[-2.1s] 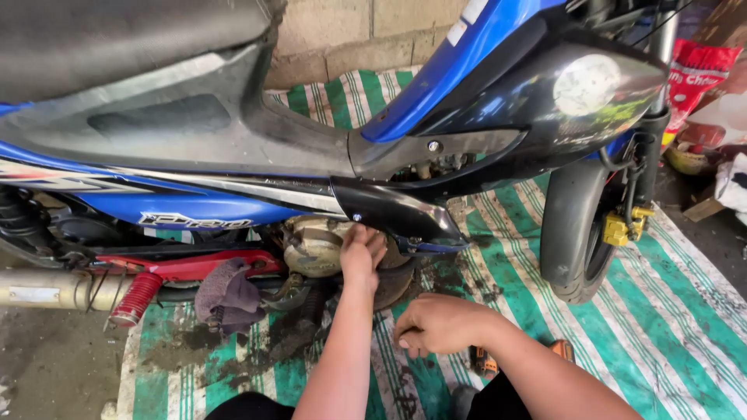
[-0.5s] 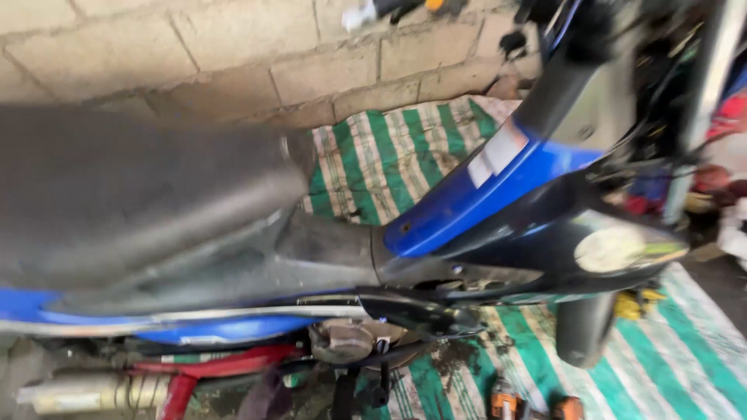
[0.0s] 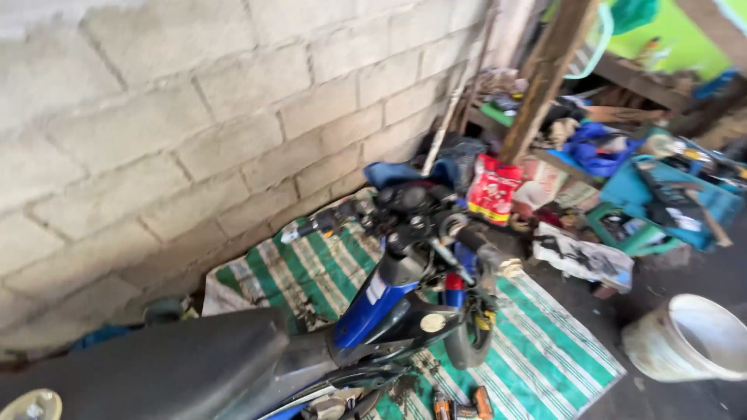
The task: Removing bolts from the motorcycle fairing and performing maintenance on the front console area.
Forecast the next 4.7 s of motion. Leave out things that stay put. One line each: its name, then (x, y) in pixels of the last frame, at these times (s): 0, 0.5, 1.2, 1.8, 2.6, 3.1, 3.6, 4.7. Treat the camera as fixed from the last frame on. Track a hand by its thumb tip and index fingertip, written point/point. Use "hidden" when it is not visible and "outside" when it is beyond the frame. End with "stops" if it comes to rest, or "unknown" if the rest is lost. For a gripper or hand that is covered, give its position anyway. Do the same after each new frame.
black wire basket rack: hidden hidden hidden (649, 97) (638, 90) (665, 67) (689, 177) (599, 392)
long black hex key: hidden outside (730, 389) (658, 181) hidden hidden (738, 215) (561, 347)

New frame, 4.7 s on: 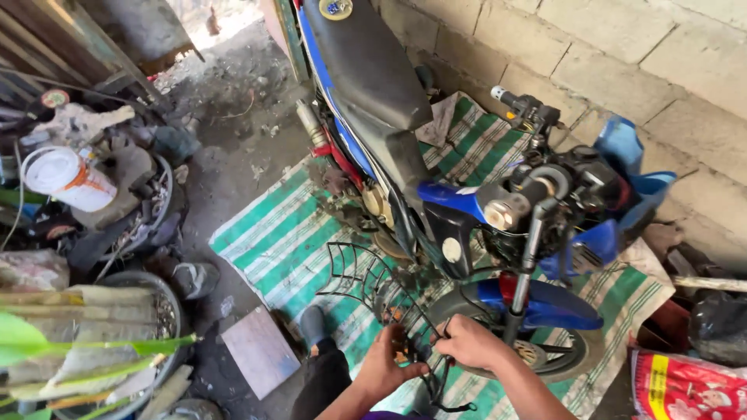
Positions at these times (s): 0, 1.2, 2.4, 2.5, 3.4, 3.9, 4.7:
black wire basket rack: (383, 306) (422, 112) (470, 139) (473, 147) (468, 155) (454, 162) (454, 162)
long black hex key: (438, 334) (430, 266) (313, 280) (315, 276) (334, 266) (387, 221) (384, 160)
left hand: (428, 369)/(403, 329) (423, 167)/(436, 156) (477, 159)/(477, 167) (478, 164)/(475, 166) (480, 164)/(472, 164) (392, 146)/(399, 149) (339, 4)/(340, 0)
right hand: (437, 346)/(455, 342) (415, 252)/(417, 260) (315, 266)/(313, 277) (317, 261)/(316, 272) (336, 252)/(332, 262) (379, 207)/(383, 219) (370, 152)/(377, 163)

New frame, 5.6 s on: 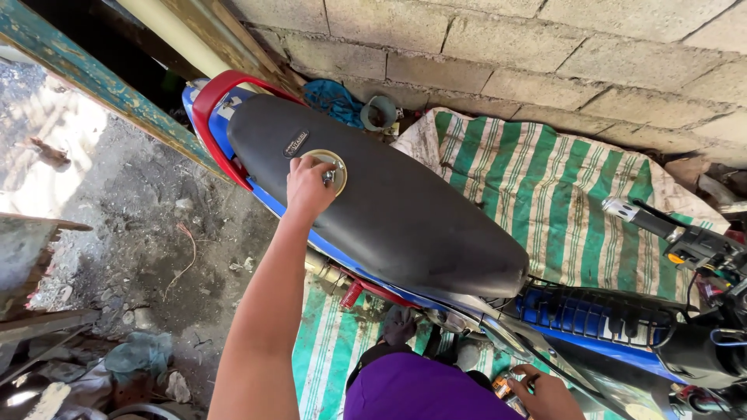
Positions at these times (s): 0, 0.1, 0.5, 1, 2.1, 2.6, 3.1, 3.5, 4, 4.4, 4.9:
long black hex key: (514, 392) (514, 392) (515, 390) (515, 388) outside outside outside outside outside outside outside
bolt with blue washer: hidden hidden hidden hidden (578, 339) outside outside outside outside outside outside
left hand: (326, 180)/(336, 168) (316, 173)/(327, 165) (331, 172)/(326, 165) (295, 162)/(302, 159) (571, 331)/(574, 338) (661, 411)/(668, 418) outside outside outside outside outside
right hand: (508, 378)/(512, 374) (508, 379)/(512, 373) (507, 377)/(510, 375) (505, 376)/(509, 373) outside outside outside outside outside outside outside

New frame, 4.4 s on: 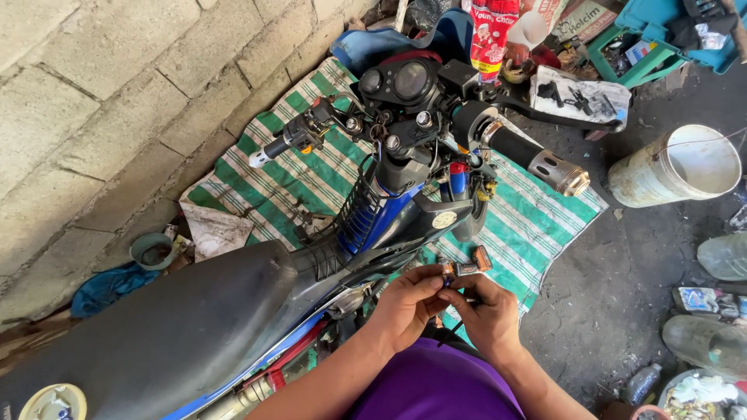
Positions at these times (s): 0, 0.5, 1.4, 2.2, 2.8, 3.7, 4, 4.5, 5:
long black hex key: (455, 328) (456, 324) (436, 270) (440, 265) (428, 213) (429, 207) stops
bolt with blue washer: (447, 280) (445, 282) (408, 253) (417, 238) (412, 197) hidden hidden hidden hidden
left hand: (438, 280)/(443, 270) (441, 282)/(443, 282) (398, 255)/(401, 253) (408, 233)/(415, 233) (409, 195)/(413, 198) (417, 195)/(422, 197) (427, 201)/(432, 200) stops
right hand: (443, 292)/(454, 288) (444, 293)/(450, 288) (472, 295)/(457, 281) (453, 283)/(443, 272) (439, 224)/(434, 221) (441, 217)/(432, 214) (437, 214)/(432, 214) (442, 220)/(438, 219) (437, 217)/(442, 214)

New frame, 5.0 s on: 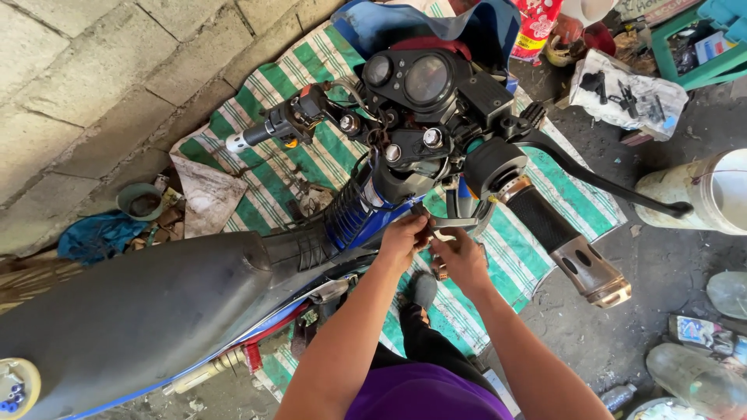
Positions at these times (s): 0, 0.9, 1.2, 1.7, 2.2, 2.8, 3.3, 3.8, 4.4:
long black hex key: (427, 223) (427, 229) (431, 232) (432, 236) (431, 233) (436, 245) stops
right hand: (433, 240)/(440, 234) (434, 231)/(435, 231) (435, 247)/(440, 242) (433, 232)/(439, 235) (438, 243)/(437, 239) (433, 271)/(450, 254) (449, 251)/(445, 254) (443, 254)/(443, 263) (432, 264)/(447, 256)

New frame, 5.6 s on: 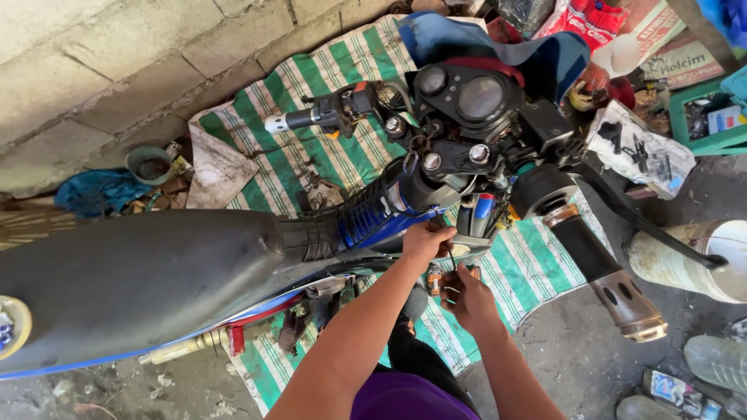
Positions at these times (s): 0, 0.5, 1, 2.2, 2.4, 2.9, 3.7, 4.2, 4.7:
long black hex key: (452, 258) (370, 289) (268, 298) (270, 317) (276, 315) (270, 323) (264, 327) (269, 317) (297, 318)
bolt with blue washer: hidden hidden hidden hidden outside outside (25, 321) hidden hidden
left hand: (459, 229)/(448, 233) (369, 297)/(370, 297) (46, 347)/(43, 337) outside/(18, 293) outside outside (28, 321)/(33, 316) (125, 342)/(132, 333) (255, 346)/(254, 327)
right hand: (462, 262)/(447, 277) (373, 309)/(364, 314) (270, 314)/(271, 322) (273, 335)/(281, 335) (277, 331)/(286, 331) (271, 338)/(279, 338) (271, 342)/(277, 346) (256, 324)/(264, 348) (284, 335)/(287, 340)

